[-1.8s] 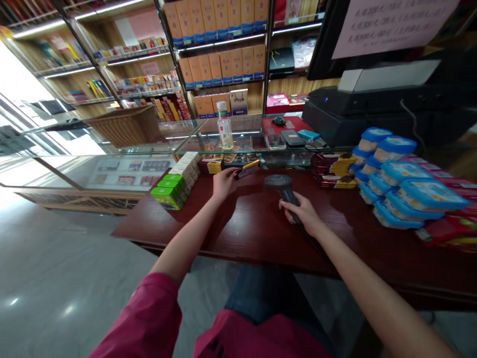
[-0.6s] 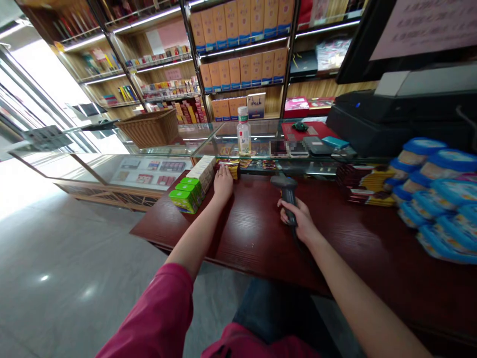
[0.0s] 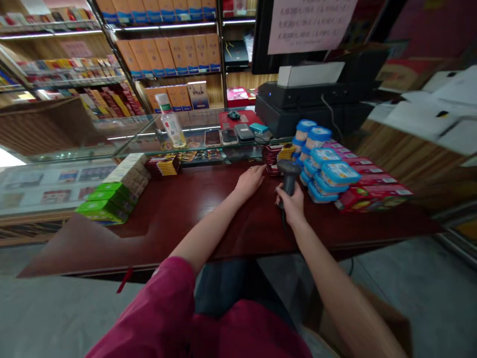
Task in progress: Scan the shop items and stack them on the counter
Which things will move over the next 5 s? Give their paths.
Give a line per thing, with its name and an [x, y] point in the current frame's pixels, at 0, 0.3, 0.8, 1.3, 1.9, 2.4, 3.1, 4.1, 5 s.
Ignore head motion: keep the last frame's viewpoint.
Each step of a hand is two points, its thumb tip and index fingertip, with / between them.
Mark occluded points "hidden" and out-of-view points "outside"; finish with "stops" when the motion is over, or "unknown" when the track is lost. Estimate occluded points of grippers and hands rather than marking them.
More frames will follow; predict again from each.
black handheld barcode scanner: [289, 177] [291, 177] [266, 184] [266, 185] [208, 190] [217, 185] [255, 179] [272, 192] [217, 187]
maroon and yellow snack packet: hidden [274, 171] [245, 167] [241, 167] [163, 162] [161, 161] stops
maroon and yellow snack packet: hidden hidden hidden hidden hidden hidden hidden [246, 175] [211, 168]
left hand: [262, 178]/[265, 166] [269, 176]/[274, 171] [233, 171]/[235, 170] [230, 173]/[232, 171] [150, 168]/[156, 163] [169, 175]/[169, 163] [213, 183]/[219, 169] [233, 179]/[239, 174] [202, 179]/[203, 173]
right hand: [275, 187]/[283, 186] [278, 187]/[284, 186] [259, 196]/[263, 194] [259, 196]/[265, 193] [203, 198]/[208, 195] [212, 195]/[215, 192] [250, 186]/[250, 182] [266, 202]/[264, 194] [211, 199]/[216, 195]

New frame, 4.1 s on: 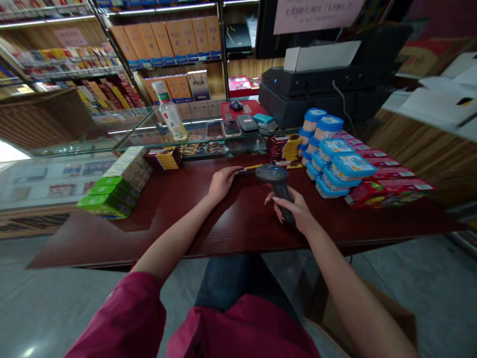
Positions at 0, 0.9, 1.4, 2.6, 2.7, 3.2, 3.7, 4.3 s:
black handheld barcode scanner: [279, 185] [220, 180] [223, 177] [246, 172] [260, 171] [308, 182] [288, 183] [230, 186]
maroon and yellow snack packet: [250, 168] [212, 160] [162, 153] stops
maroon and yellow snack packet: hidden hidden hidden hidden hidden [287, 163] [248, 165] [218, 168]
left hand: [236, 172]/[243, 167] [204, 172]/[205, 166] [154, 160]/[160, 153] [184, 171]/[185, 153] [207, 174]/[211, 159] [278, 172]/[286, 160] [236, 172]/[240, 167] [210, 175]/[212, 170]
right hand: [272, 196]/[269, 187] [214, 192]/[219, 189] [217, 189]/[221, 185] [235, 180]/[243, 179] [249, 179]/[257, 178] [299, 185]/[301, 181] [280, 190]/[280, 186] [224, 197]/[227, 189]

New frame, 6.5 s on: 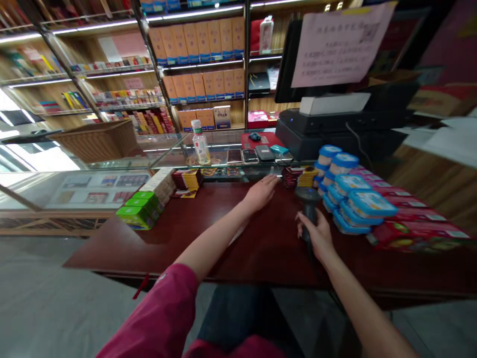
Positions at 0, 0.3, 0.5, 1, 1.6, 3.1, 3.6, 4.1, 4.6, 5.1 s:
black handheld barcode scanner: [309, 206] [316, 204] [315, 203] [266, 211] [242, 214] [246, 212] [306, 203] [321, 205] [295, 209] [234, 209]
maroon and yellow snack packet: hidden hidden [302, 171] [245, 191] [227, 196] [186, 194] stops
maroon and yellow snack packet: hidden hidden hidden hidden hidden hidden hidden [302, 171] [262, 189] [221, 192]
left hand: [272, 190]/[280, 178] [295, 179]/[303, 169] [293, 180]/[303, 173] [240, 195]/[239, 189] [218, 200]/[220, 194] [191, 202]/[187, 191] [271, 192]/[276, 179] [295, 180]/[303, 173] [253, 191]/[254, 187] [215, 197]/[215, 193]
right hand: [296, 211]/[302, 212] [304, 208]/[309, 209] [305, 208]/[309, 209] [261, 224]/[263, 220] [237, 228]/[238, 219] [240, 224]/[242, 221] [293, 215]/[299, 204] [307, 214]/[311, 205] [289, 220]/[290, 218] [227, 220]/[231, 214]

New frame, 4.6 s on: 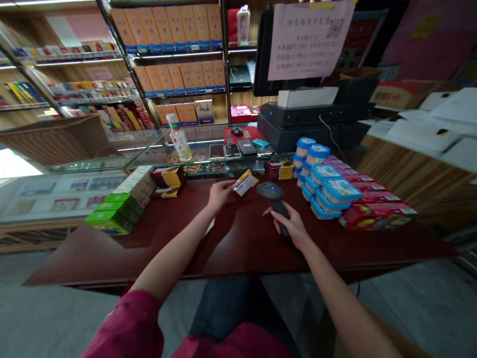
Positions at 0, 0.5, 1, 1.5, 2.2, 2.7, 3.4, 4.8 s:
black handheld barcode scanner: [275, 200] [216, 205] [216, 206] [218, 204] [225, 202] [293, 194] [279, 196] [204, 207]
maroon and yellow snack packet: [244, 183] [203, 189] [194, 185] [166, 193] [161, 194] [166, 190] [166, 190] hidden
maroon and yellow snack packet: hidden hidden hidden hidden hidden hidden [263, 171] [169, 193]
left hand: [236, 185]/[238, 181] [198, 194]/[198, 190] [185, 193]/[188, 186] [156, 203]/[165, 195] [165, 206]/[165, 192] [251, 189]/[257, 176] [253, 177]/[254, 173] [157, 202]/[165, 196]
right hand: [270, 211]/[272, 209] [210, 216]/[214, 210] [210, 216]/[214, 210] [211, 216]/[215, 210] [218, 211]/[223, 207] [279, 200]/[286, 193] [271, 208]/[273, 203] [198, 217]/[199, 210]

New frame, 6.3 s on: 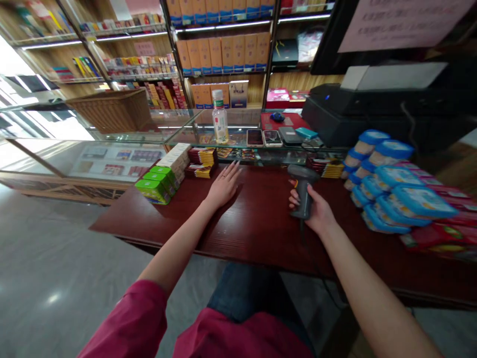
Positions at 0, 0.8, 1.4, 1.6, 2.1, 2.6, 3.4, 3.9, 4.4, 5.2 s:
black handheld barcode scanner: [303, 186] [354, 190] [279, 192] [263, 190] [261, 194] [260, 194] [259, 192] [266, 191] [348, 193] [291, 190]
maroon and yellow snack packet: hidden [321, 162] [236, 175] [239, 173] [239, 174] [208, 166] [200, 168] stops
maroon and yellow snack packet: hidden hidden hidden hidden hidden hidden hidden hidden [328, 161] [263, 168]
left hand: [236, 186]/[243, 170] [308, 167]/[318, 163] [234, 176]/[232, 175] [233, 177]/[232, 174] [232, 178]/[234, 174] [200, 174]/[207, 168] [201, 181]/[201, 168] [214, 182]/[216, 166] [311, 175]/[319, 163] [256, 170]/[255, 169]
right hand: [305, 184]/[294, 184] [346, 191]/[346, 190] [272, 193]/[271, 194] [255, 191]/[255, 192] [253, 195]/[254, 197] [254, 193]/[252, 195] [252, 194]/[249, 194] [257, 191]/[257, 190] [338, 187]/[338, 190] [282, 192]/[282, 193]

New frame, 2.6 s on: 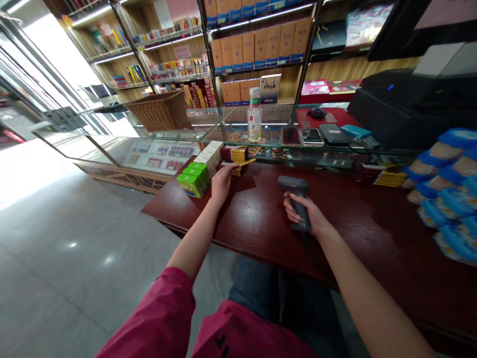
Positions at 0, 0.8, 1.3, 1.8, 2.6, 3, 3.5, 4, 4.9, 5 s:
black handheld barcode scanner: [297, 197] [296, 195] [304, 195] [415, 207] [335, 196] [305, 191] [308, 195] [308, 197] [392, 195] [419, 204]
maroon and yellow snack packet: hidden hidden hidden [386, 166] [300, 169] [282, 168] [266, 155] [233, 165] stops
left hand: [233, 172]/[239, 166] [232, 178]/[232, 166] [245, 180]/[248, 164] [359, 180]/[372, 168] [292, 172]/[289, 170] [274, 172]/[274, 170] [252, 165]/[257, 159] [220, 175]/[228, 162] [290, 184]/[302, 173] [322, 188]/[337, 178]
right hand: [290, 196]/[287, 197] [288, 196]/[283, 196] [294, 194]/[293, 193] [401, 198]/[399, 202] [325, 198]/[323, 199] [295, 192]/[296, 195] [299, 195]/[296, 197] [298, 195]/[294, 197] [370, 194]/[373, 190] [394, 199]/[398, 197]

